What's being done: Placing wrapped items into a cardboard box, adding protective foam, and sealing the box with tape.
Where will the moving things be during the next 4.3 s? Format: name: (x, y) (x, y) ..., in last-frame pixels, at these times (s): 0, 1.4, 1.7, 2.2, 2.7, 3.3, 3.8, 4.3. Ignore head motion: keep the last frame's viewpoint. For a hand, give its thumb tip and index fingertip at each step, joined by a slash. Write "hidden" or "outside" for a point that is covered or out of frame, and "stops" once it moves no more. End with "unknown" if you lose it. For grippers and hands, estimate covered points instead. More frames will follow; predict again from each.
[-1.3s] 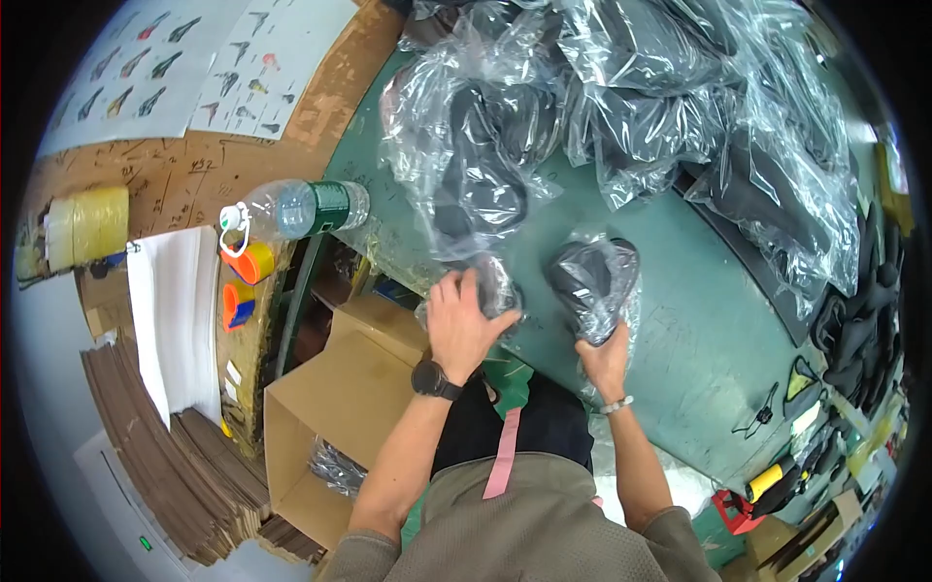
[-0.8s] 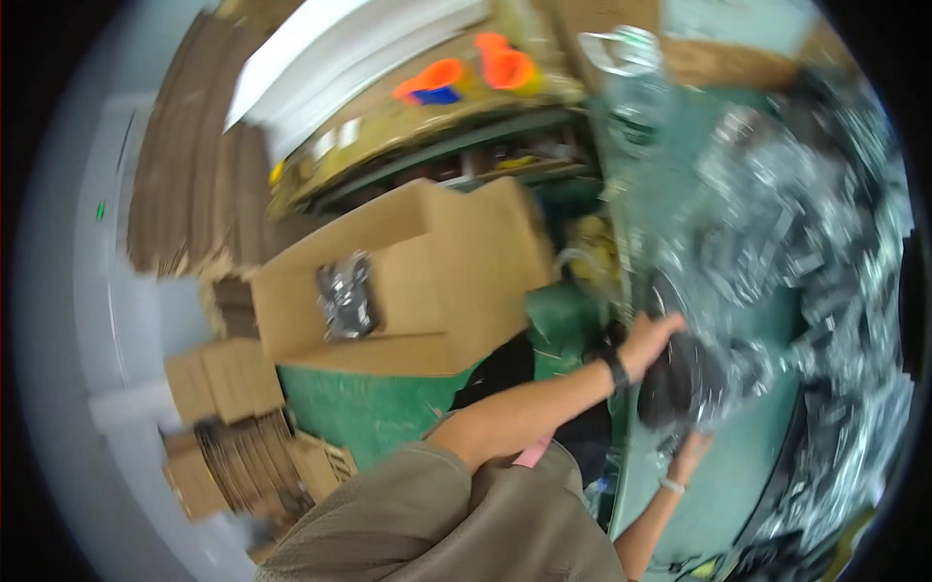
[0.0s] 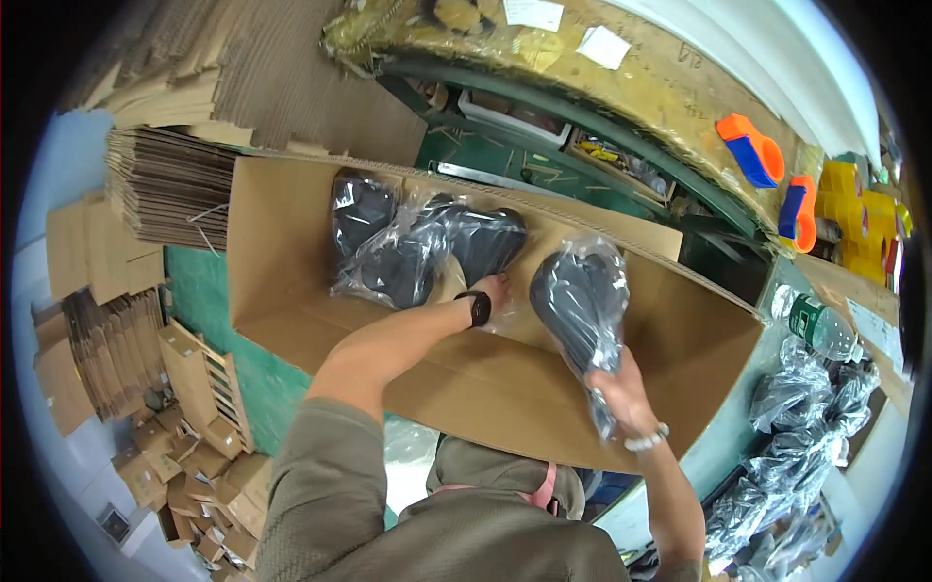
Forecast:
plastic-wrapped bicycle saddle: (485, 240) hidden hidden hidden hidden (446, 244) stops
plastic-wrapped bicycle saddle: (582, 306) hidden hidden hidden hidden (485, 277) stops
plastic-wrapped bicycle saddle: (778, 398) (778, 398) (776, 393) (709, 427) (706, 456) (564, 361) (538, 292) (531, 267)
plastic-wrapped bicycle saddle: (794, 422) (794, 422) (794, 422) (791, 413) (737, 440) (708, 462) (691, 436) (594, 318)
left hand: (488, 305)/(492, 305) (657, 308)/(658, 289) (763, 403)/(781, 372) (689, 430)/(699, 397) (691, 459)/(688, 427) (575, 347)/(556, 306) (592, 348)/(602, 322) (541, 302)/(551, 293)
right hand: (592, 376)/(600, 346) (751, 421)/(757, 427) (730, 395)/(737, 399) (784, 404)/(773, 391) (729, 440)/(720, 433) (712, 453)/(709, 457) (659, 480)/(695, 434) (589, 317)/(601, 304)

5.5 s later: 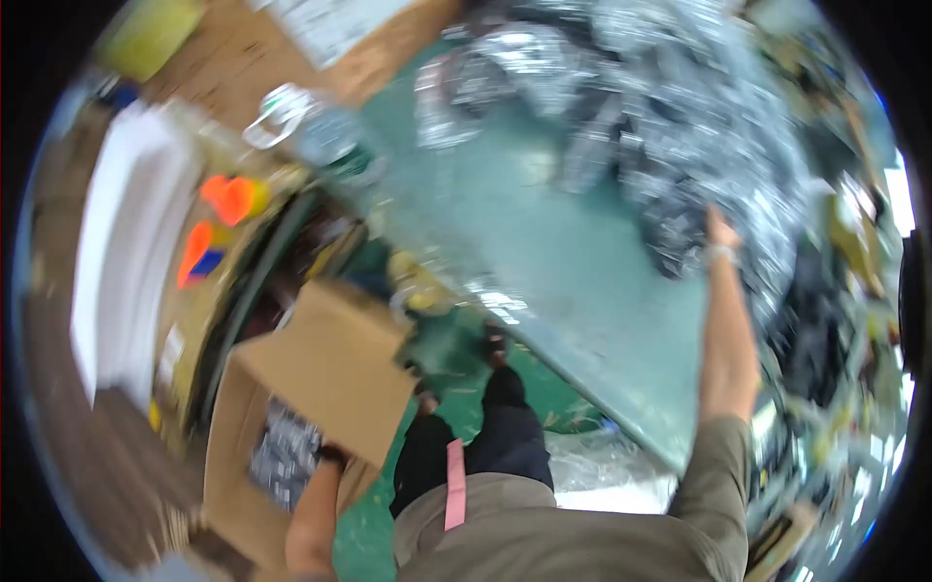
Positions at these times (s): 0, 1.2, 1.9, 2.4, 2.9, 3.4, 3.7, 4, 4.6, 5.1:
white foam sheet: (105, 247) (105, 247) (105, 247) (105, 247) (105, 247) (105, 247) (94, 311) (100, 368) (312, 461) (306, 444)
plastic-wrapped bicycle saddle: hidden (354, 373) (359, 400) (356, 400) (342, 402) (332, 415) stops
plastic-wrapped bicycle saddle: (681, 226) (266, 492) (311, 385) (332, 369) (326, 367) (340, 369) stops
left hand: (381, 418)/(379, 395) (404, 386)/(398, 366) (405, 416)/(381, 385) (403, 421)/(384, 386) (380, 424)/(365, 390) (103, 315)/(88, 311) (112, 314)/(106, 306) (114, 366)/(109, 359) (339, 477)/(341, 473) (355, 431)/(354, 424)
right hand: (742, 216)/(757, 233) (324, 488)/(305, 476) (347, 390)/(326, 367) (351, 376)/(334, 348) (338, 375)/(328, 344) (342, 380)/(336, 348) (340, 372)/(331, 341) (312, 386)/(301, 362) (300, 448)/(290, 424) (413, 448)/(419, 438)

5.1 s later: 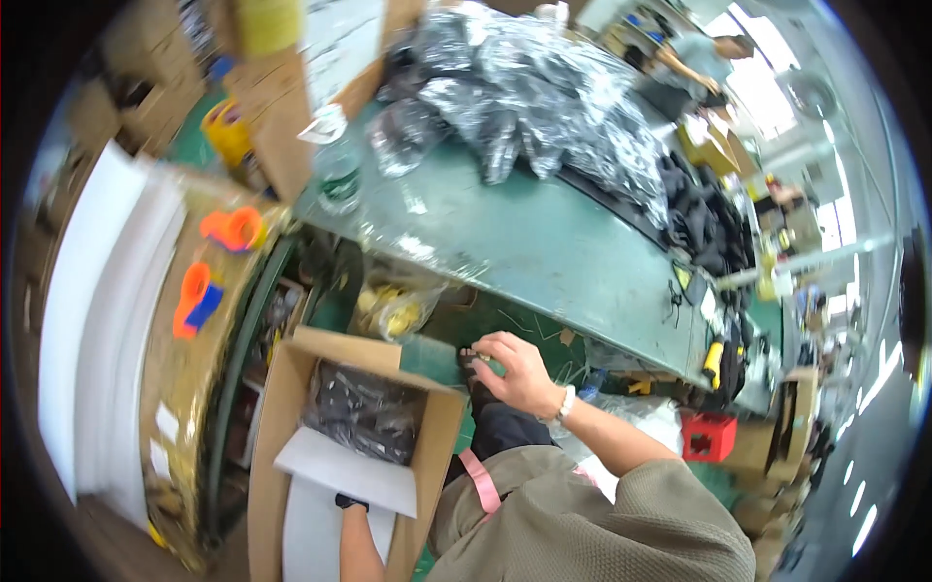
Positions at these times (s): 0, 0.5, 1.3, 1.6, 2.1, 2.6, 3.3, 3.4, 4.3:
plastic-wrapped bicycle saddle: hidden (637, 161) (607, 268) (606, 301) (444, 414) (337, 578) (341, 577) (350, 575) hidden
plastic-wrapped bicycle saddle: hidden hidden (593, 163) (604, 209) (602, 256) (350, 482) (319, 563) (326, 550) (319, 543)
left hand: (380, 475)/(374, 471) (397, 301)/(387, 311) (610, 195)/(612, 193) (638, 240)/(642, 225) (399, 401)/(363, 370) (305, 560)/(308, 557) (324, 555)/(313, 560) (326, 556)/(311, 561) (290, 506)/(273, 510)
right hand: (492, 359)/(494, 344) (639, 162)/(657, 161) (599, 276)/(609, 269) (598, 285)/(605, 287) (614, 231)/(602, 224) (327, 492)/(313, 461) (372, 574)/(341, 572) (382, 557)/(359, 558) (579, 262)/(594, 242)

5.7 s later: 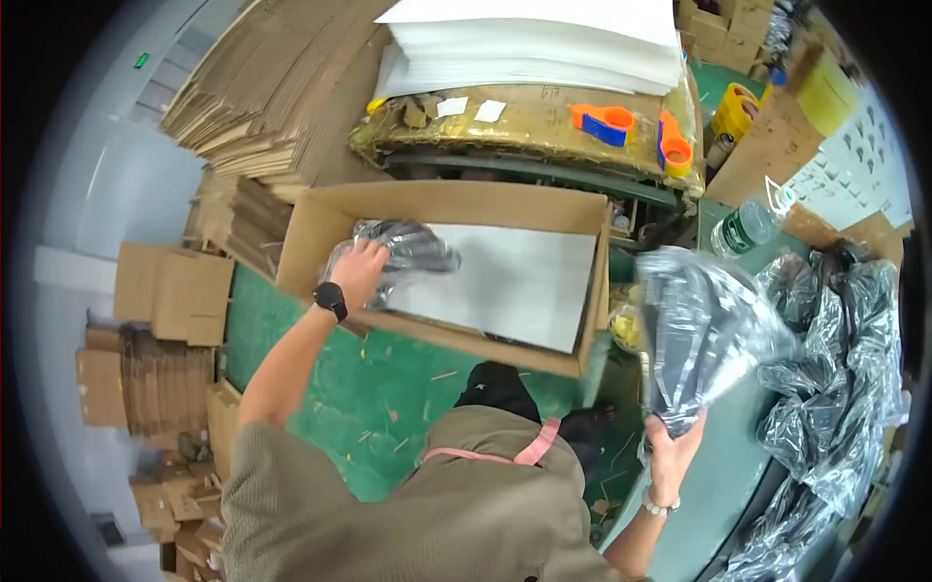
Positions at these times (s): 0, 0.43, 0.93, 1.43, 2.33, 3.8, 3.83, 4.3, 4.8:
plastic-wrapped bicycle saddle: (400, 252) (434, 273) (427, 275) (415, 261) hidden hidden hidden (419, 277) (419, 277)
plastic-wrapped bicycle saddle: (696, 335) (484, 247) (469, 262) (453, 255) stops
plastic-wrapped bicycle saddle: hidden hidden hidden hidden (778, 423) (465, 265) (467, 262) (501, 293) (489, 292)
plastic-wrapped bicycle saddle: hidden hidden hidden hidden hidden (763, 461) (753, 468) (672, 428) (491, 265)
left hand: (378, 281)/(383, 264) (424, 280)/(433, 269) (421, 300)/(428, 283) (413, 279)/(415, 270) (691, 470)/(697, 458) (438, 253)/(449, 239) (443, 251)/(455, 241) (500, 282)/(501, 284) (469, 314)/(469, 298)
right hand: (658, 426)/(688, 401) (501, 312)/(522, 279) (461, 319)/(463, 307) (406, 311)/(420, 299) (795, 420)/(794, 427) (755, 471)/(744, 467) (746, 478)/(736, 474) (666, 458)/(705, 454) (523, 288)/(510, 266)

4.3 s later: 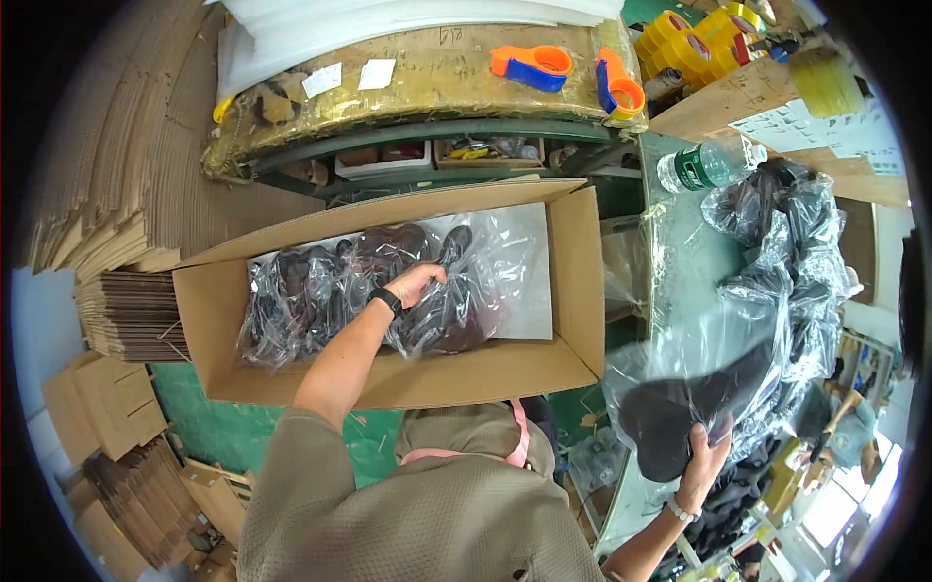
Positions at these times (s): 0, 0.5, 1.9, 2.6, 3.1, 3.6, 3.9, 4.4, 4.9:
plastic-wrapped bicycle saddle: (451, 295) (444, 292) hidden hidden hidden hidden hidden (413, 300) (413, 300)
plastic-wrapped bicycle saddle: (692, 400) (451, 286) (472, 256) hidden hidden hidden hidden (462, 256) (478, 256)
plastic-wrapped bicycle saddle: hidden hidden hidden (779, 405) (780, 425) (795, 405) (683, 364) (542, 279) (529, 266)
left hand: (442, 279)/(443, 280) (415, 320)/(405, 300) (475, 294)/(474, 252) (614, 245)/(605, 230) (690, 367)/(689, 361) (713, 415)/(715, 363) (617, 332)/(589, 288) (538, 267)/(511, 244) (485, 253)/(473, 229)
right hand: (692, 424)/(714, 402) (495, 298)/(470, 277) (538, 290)/(545, 270) (735, 403)/(741, 411) (723, 412)/(739, 414) (696, 408)/(697, 390) (650, 407)/(660, 354) (593, 329)/(603, 310) (504, 298)/(531, 276)

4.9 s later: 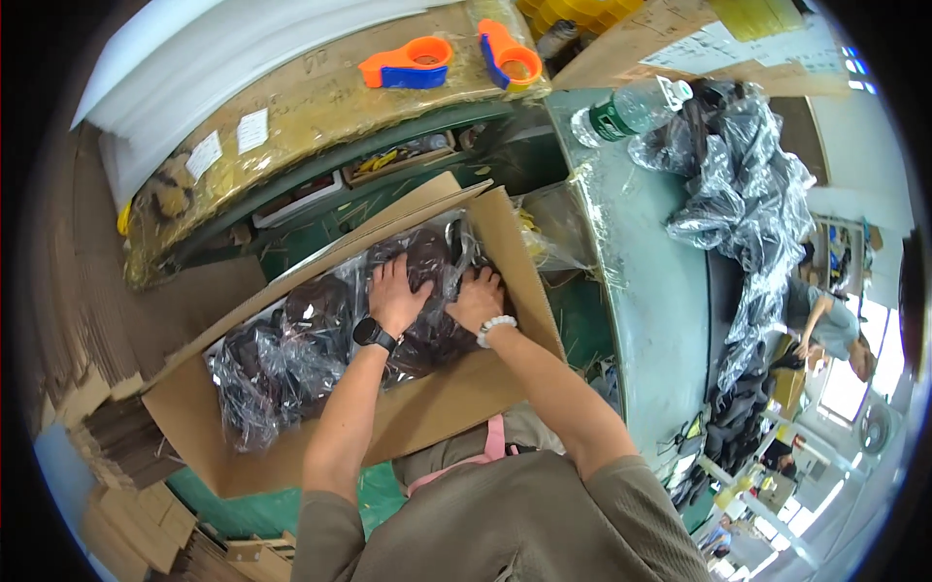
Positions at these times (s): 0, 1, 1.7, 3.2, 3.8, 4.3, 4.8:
long cardboard box: (357, 349) (357, 349) (393, 317) (340, 335) (333, 338) (358, 334) (359, 318)
plastic-wrapped bicycle saddle: (415, 276) hidden hidden (378, 302) hidden hidden hidden
plastic-wrapped bicycle saddle: (463, 291) (471, 278) hidden (270, 365) (270, 365) hidden hidden
left hand: (420, 273)/(401, 252) (439, 252)/(432, 252) (462, 279)/(461, 248) (284, 473)/(273, 439) (232, 341)/(207, 304) (301, 376)/(275, 341) (297, 368)/(275, 343)
right hand: (454, 307)/(475, 276) (458, 331)/(465, 315) (505, 335)/(513, 302) (437, 313)/(448, 269) (416, 389)/(391, 357) (398, 390)/(383, 362) (471, 246)/(496, 226)

